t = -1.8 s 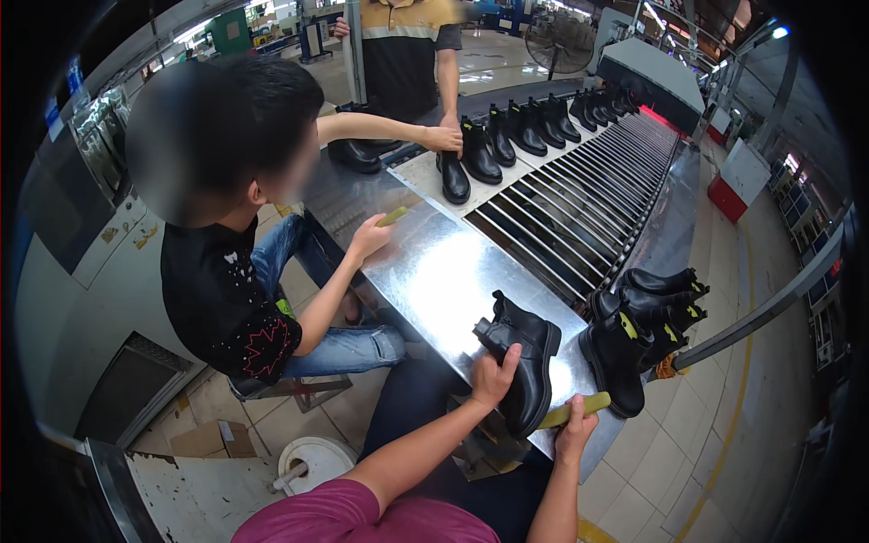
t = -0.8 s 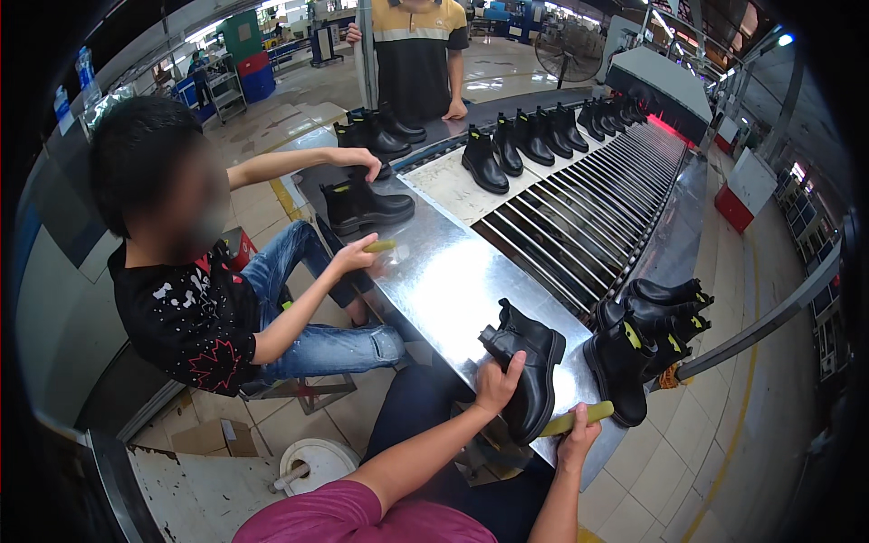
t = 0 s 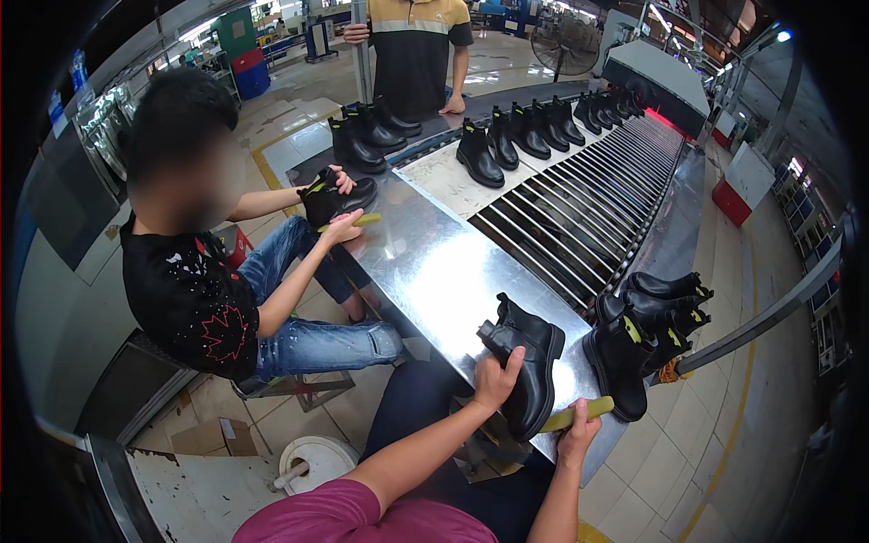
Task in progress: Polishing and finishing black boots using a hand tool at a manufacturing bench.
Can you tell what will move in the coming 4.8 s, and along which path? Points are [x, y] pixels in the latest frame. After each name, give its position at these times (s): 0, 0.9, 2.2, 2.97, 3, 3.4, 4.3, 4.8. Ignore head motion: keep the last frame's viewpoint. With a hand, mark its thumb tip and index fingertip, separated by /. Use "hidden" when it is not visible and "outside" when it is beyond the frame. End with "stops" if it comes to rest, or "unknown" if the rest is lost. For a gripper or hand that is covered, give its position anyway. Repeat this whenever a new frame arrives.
olive-green stick tool: [577, 414] [585, 405] [529, 365] [498, 330] [503, 327] [599, 375] [503, 289] [468, 282]
black boot with teal insert: [525, 362] [524, 350] [437, 399] [448, 403] [453, 399] [497, 391] [487, 381] [494, 384]
left hand: [518, 349]/[515, 357] [533, 332]/[525, 341] [436, 426]/[435, 382] [441, 422]/[450, 390] [444, 420]/[456, 389] [479, 415]/[501, 406] [495, 423]/[515, 401] [494, 427]/[520, 406]
right hand: [582, 400]/[574, 408] [590, 383]/[583, 390] [522, 350]/[525, 340] [482, 331]/[483, 327] [487, 327]/[488, 326] [596, 352]/[587, 355] [479, 287]/[488, 292] [447, 274]/[455, 281]

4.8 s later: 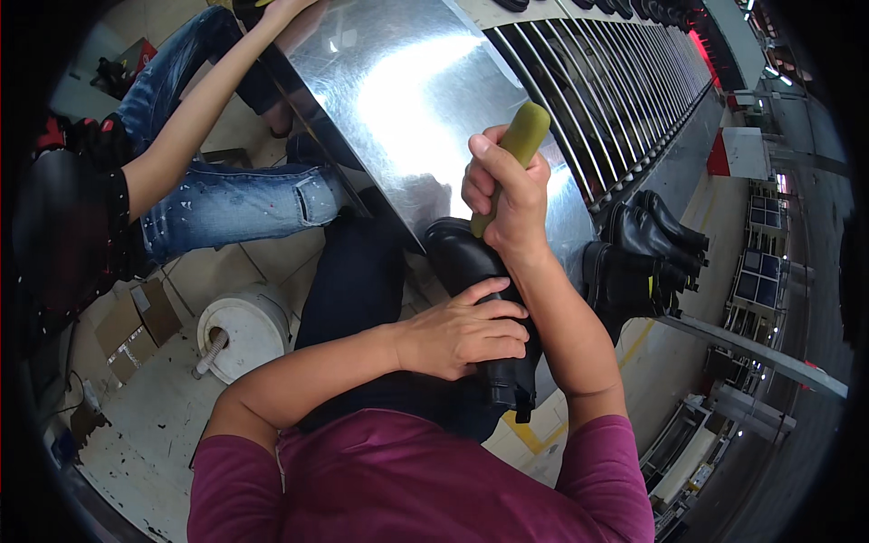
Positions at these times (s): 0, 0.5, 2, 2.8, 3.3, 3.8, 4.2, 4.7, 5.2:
olive-green stick tool: [509, 166] [693, 268] [557, 335] [545, 289] [527, 258] [550, 261] [550, 307] [550, 308] [550, 252]
black boot with teal insert: [486, 305] [510, 288] [387, 304] [397, 334] [408, 331] [438, 268] [475, 251] [455, 250] [453, 252]
left hand: [476, 362]/[521, 355] [488, 310]/[529, 278] [344, 341]/[338, 278] [354, 371]/[351, 323] [366, 389]/[364, 335] [393, 276]/[428, 200] [508, 224]/[438, 142] [476, 232]/[452, 191] [461, 257]/[452, 208]
right hand: [476, 141]/[483, 151] [702, 233]/[688, 223] [568, 310]/[556, 308] [552, 256]/[542, 254] [525, 228]/[519, 230] [552, 233]/[546, 236] [572, 282]/[563, 278] [564, 279]/[555, 274] [548, 216]/[546, 213]

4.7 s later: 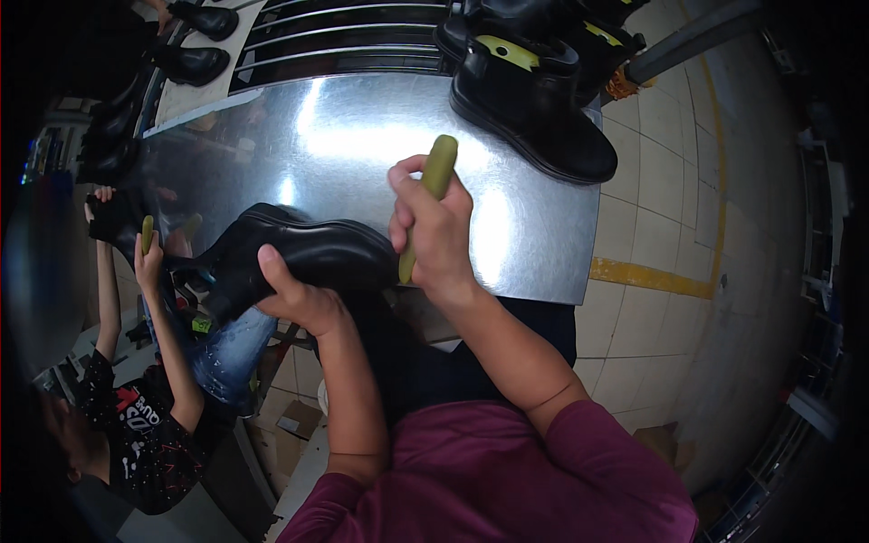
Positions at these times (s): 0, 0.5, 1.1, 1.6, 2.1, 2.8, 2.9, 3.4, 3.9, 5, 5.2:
olive-green stick tool: [428, 206] [347, 174] [464, 237] [456, 131] [448, 131] [453, 154] [456, 154] [451, 164] [451, 177] [450, 158] [448, 154]
black boot with teal insert: [292, 258] [284, 265] [325, 212] [269, 340] outside outside hidden hidden hidden hidden hidden
black boot with yellow-green insert: [190, 64] [190, 64] [190, 64] [190, 64] [190, 64] [190, 64] [190, 64] [190, 64] [187, 77] [319, 210] [339, 210]
left hand: [276, 240]/[251, 230] [285, 265]/[259, 240] [379, 264]/[306, 197] [268, 354]/[234, 341] outside outside outside [236, 386]/[200, 382] [234, 79]/[200, 89] [265, 210]/[289, 181] [308, 201]/[317, 189]
right hand: [397, 172]/[400, 172] [298, 164]/[313, 154] [432, 211]/[426, 201] [428, 107]/[421, 97] [422, 107]/[416, 103] [426, 132]/[424, 125] [423, 135]/[421, 129] [423, 144]/[421, 138] [425, 168]/[423, 157] [415, 145]/[412, 135] [412, 136]/[411, 129]

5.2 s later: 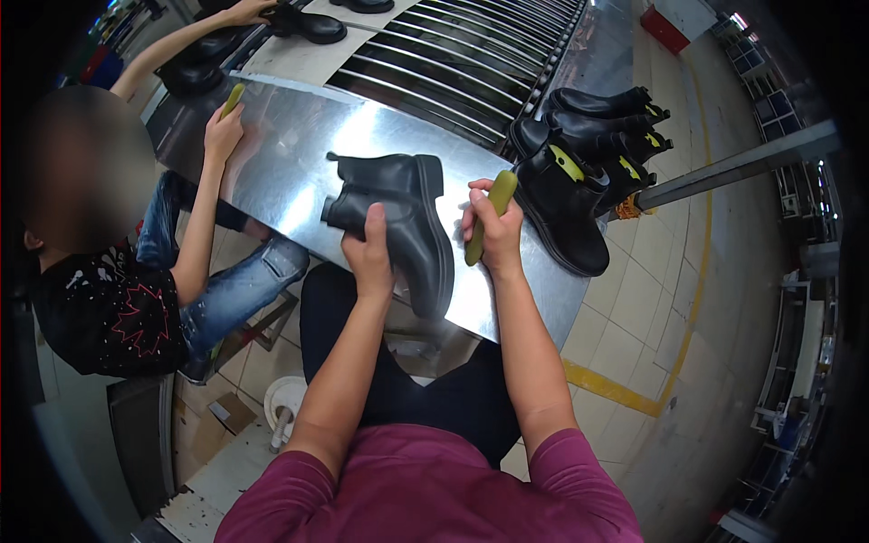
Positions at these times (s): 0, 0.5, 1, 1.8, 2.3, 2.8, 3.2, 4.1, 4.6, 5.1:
olive-green stick tool: [490, 217] [477, 137] [458, 131] [470, 155] [456, 130] [462, 153] [461, 154] [477, 345] [463, 383] [476, 244]
black boot with yellow-green insert: [398, 224] [400, 220] [386, 210] [388, 212] [385, 210] [378, 207] [384, 211] [388, 223] [340, 269] [358, 295]
left hand: [376, 206]/[380, 202] [391, 210]/[398, 212] [393, 216]/[399, 216] [391, 212]/[400, 215] [397, 214]/[400, 216] [392, 215]/[397, 210] [389, 216]/[397, 216] [389, 206]/[398, 208] [329, 288]/[317, 258] [362, 332]/[327, 287]
right hand: [472, 194]/[469, 189] [479, 98]/[467, 115] [458, 93]/[447, 115] [458, 121]/[457, 138] [446, 97]/[446, 115] [451, 127]/[447, 146] [438, 134]/[436, 160] [434, 318]/[441, 322] [431, 370]/[433, 349] [477, 209]/[452, 233]

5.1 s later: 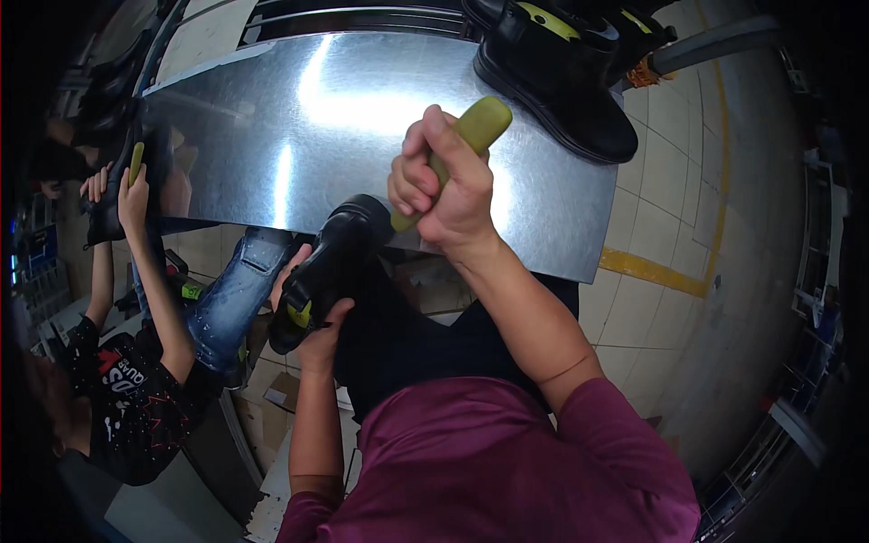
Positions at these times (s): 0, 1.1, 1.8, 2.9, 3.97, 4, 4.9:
olive-green stick tool: [451, 162] [319, 161] [582, 139] [296, 96] [449, 165] [451, 174] [486, 164]
black boot with yellow-green insert: [330, 269] [342, 282] [412, 225] [409, 226] [365, 193] [361, 197] [328, 202]
left hand: [356, 301]/[302, 263] [366, 304]/[315, 274] [387, 267]/[412, 248] [416, 288]/[446, 267] [416, 245]/[336, 195] [389, 251]/[322, 201] [419, 214]/[413, 134]
right hand: [436, 114]/[413, 156] [276, 168]/[298, 172] [542, 109]/[514, 87] [250, 106]/[266, 105] [433, 126]/[437, 126] [432, 132]/[434, 128] [489, 113]/[498, 108]

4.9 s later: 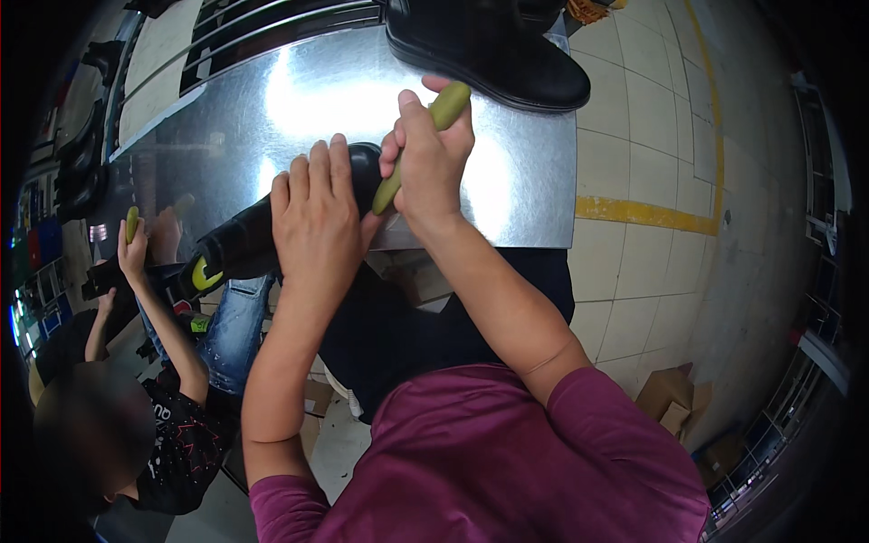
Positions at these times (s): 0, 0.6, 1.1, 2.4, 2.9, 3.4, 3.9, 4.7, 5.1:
olive-green stick tool: [421, 147] [408, 136] [384, 121] [346, 94] [322, 93] [418, 50] [399, 59] [399, 61] [406, 53]
black boot with yellow-green insert: [278, 224] [279, 238] [270, 230] [264, 221] [269, 220] [256, 202] [299, 258] outside outside
left hand: [372, 212]/[340, 138] [387, 211]/[340, 164] [388, 213]/[343, 166] [377, 192]/[330, 162] [374, 193]/[342, 168] [237, 217]/[167, 218] [291, 292]/[261, 281] outside outside
right hand: [408, 96]/[423, 86] [375, 97]/[388, 89] [343, 94]/[358, 85] [296, 94]/[304, 105] [281, 85]/[294, 86] [397, 20]/[387, 20] [361, 24]/[371, 35] [366, 25]/[373, 35] [371, 23]/[372, 29]

